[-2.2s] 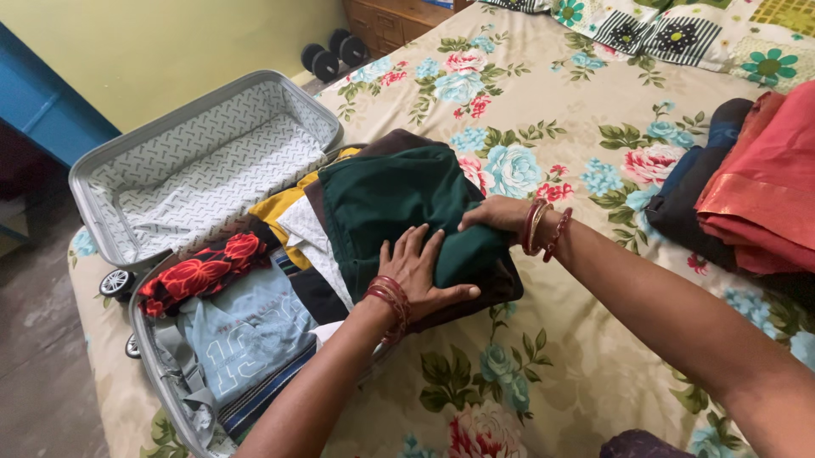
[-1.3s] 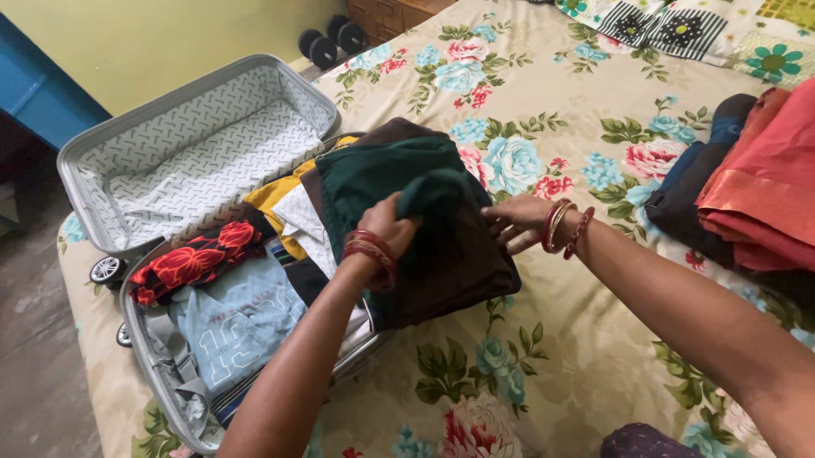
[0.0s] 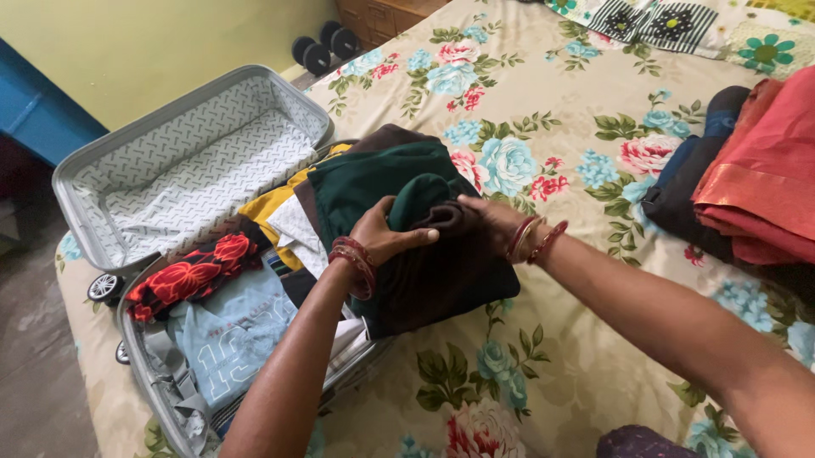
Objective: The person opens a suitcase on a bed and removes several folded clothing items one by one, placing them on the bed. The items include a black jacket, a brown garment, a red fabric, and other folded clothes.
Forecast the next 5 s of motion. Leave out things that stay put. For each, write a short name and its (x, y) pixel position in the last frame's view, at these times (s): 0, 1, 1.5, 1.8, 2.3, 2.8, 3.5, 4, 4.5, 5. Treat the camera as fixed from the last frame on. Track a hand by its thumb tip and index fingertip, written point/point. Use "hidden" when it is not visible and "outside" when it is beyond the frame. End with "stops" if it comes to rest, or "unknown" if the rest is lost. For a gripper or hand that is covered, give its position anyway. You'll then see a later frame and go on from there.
dark green folded garment: (382, 191) (386, 196) (367, 179) (325, 135) (354, 118) (404, 231) (357, 229) stops
brown folded garment: (439, 248) (452, 267) (437, 237) (438, 187) (532, 124) (546, 152) (601, 127) (601, 148) (604, 145) (612, 153)
left hand: (433, 237)/(405, 203) (432, 247)/(413, 207) (363, 192)/(357, 178) (298, 130)/(298, 128) (379, 187)/(374, 153) (485, 298)/(464, 235) (567, 129)/(573, 138) (555, 161)/(534, 150) (562, 175)/(537, 159) (567, 183)/(533, 150)
right hand: (460, 194)/(446, 211) (447, 223)/(437, 222) (448, 209)/(444, 212) (472, 144)/(449, 142) (577, 82)/(584, 89) (579, 110)/(574, 115) (644, 105)/(635, 109) (608, 173)/(628, 177) (589, 167)/(620, 129) (582, 167)/(600, 143)

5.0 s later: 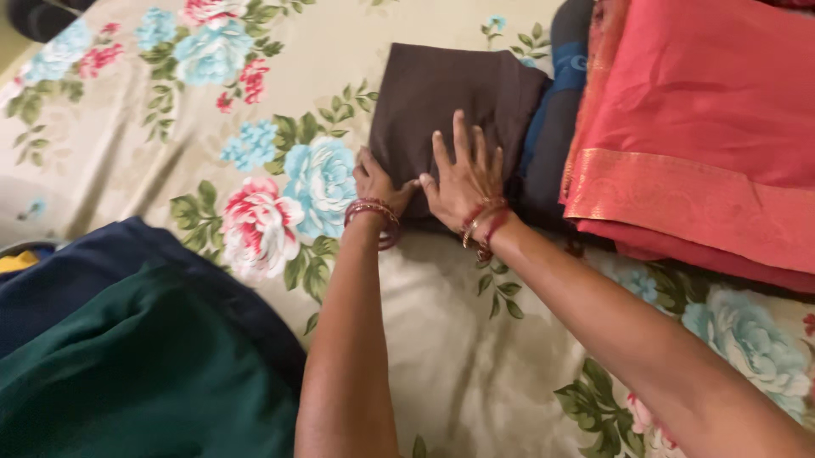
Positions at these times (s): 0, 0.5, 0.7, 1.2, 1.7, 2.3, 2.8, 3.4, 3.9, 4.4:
dark green folded garment: (146, 375) (146, 375) (146, 375) (257, 383) (253, 332) (244, 319) (250, 342) (261, 329) (279, 343) (270, 360)
navy blue folded garment: (96, 274) (96, 274) (96, 274) (96, 274) (96, 274) (96, 274) (209, 415) (224, 400) (212, 393) (199, 406)
left hand: (415, 186)/(358, 150) (377, 235)/(361, 216) (264, 256)/(258, 218) outside/(21, 411) (54, 369)/(19, 331) (33, 371)/outside (70, 399)/outside (54, 349)/outside (50, 403)/outside outside
right hand: (422, 181)/(435, 136) (396, 207)/(404, 172) (326, 233)/(328, 207) (153, 367)/(155, 292) (179, 279)/(184, 238) (210, 329)/(231, 284) (207, 359)/(194, 333) (167, 359)/(166, 283) (194, 344)/(159, 301) (204, 340)/(173, 286)

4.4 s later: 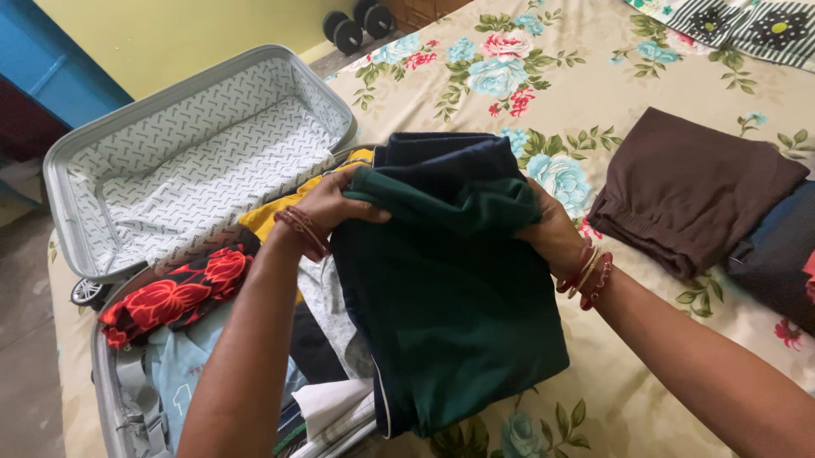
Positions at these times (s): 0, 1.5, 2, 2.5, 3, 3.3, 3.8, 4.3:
dark green folded garment: (458, 293) (623, 215) (690, 183) (676, 169) (673, 165) (680, 144) (676, 154) (675, 160)
navy blue folded garment: (439, 280) (602, 179) (665, 218) (686, 200) (698, 195) (720, 151) (744, 167) (769, 162)
left hand: (386, 217)/(386, 188) (590, 170)/(591, 132) (694, 152)/(673, 101) (672, 241)/(671, 172) (631, 249)/(668, 188) (633, 172)/(663, 154) (643, 246)/(668, 206) (640, 247)/(688, 208)
right hand: (500, 225)/(498, 184) (716, 167)/(689, 171) (739, 179)/(767, 192) (735, 165)/(755, 191) (726, 169)/(742, 193) (733, 148)/(749, 152) (727, 159)/outside (667, 174)/(702, 153)

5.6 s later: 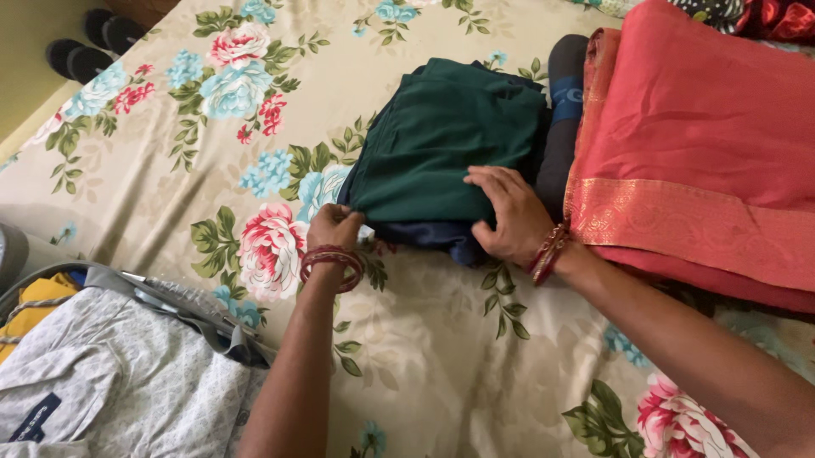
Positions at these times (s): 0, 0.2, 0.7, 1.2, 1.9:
left hand: (356, 214)/(345, 211) (361, 209)/(348, 176) (468, 215)/(439, 163) (477, 234)/(439, 170) (463, 241)/(418, 183)
right hand: (481, 218)/(468, 180) (482, 212)/(471, 192) (465, 175)/(469, 166) (446, 152)/(471, 115) (438, 174)/(459, 145)

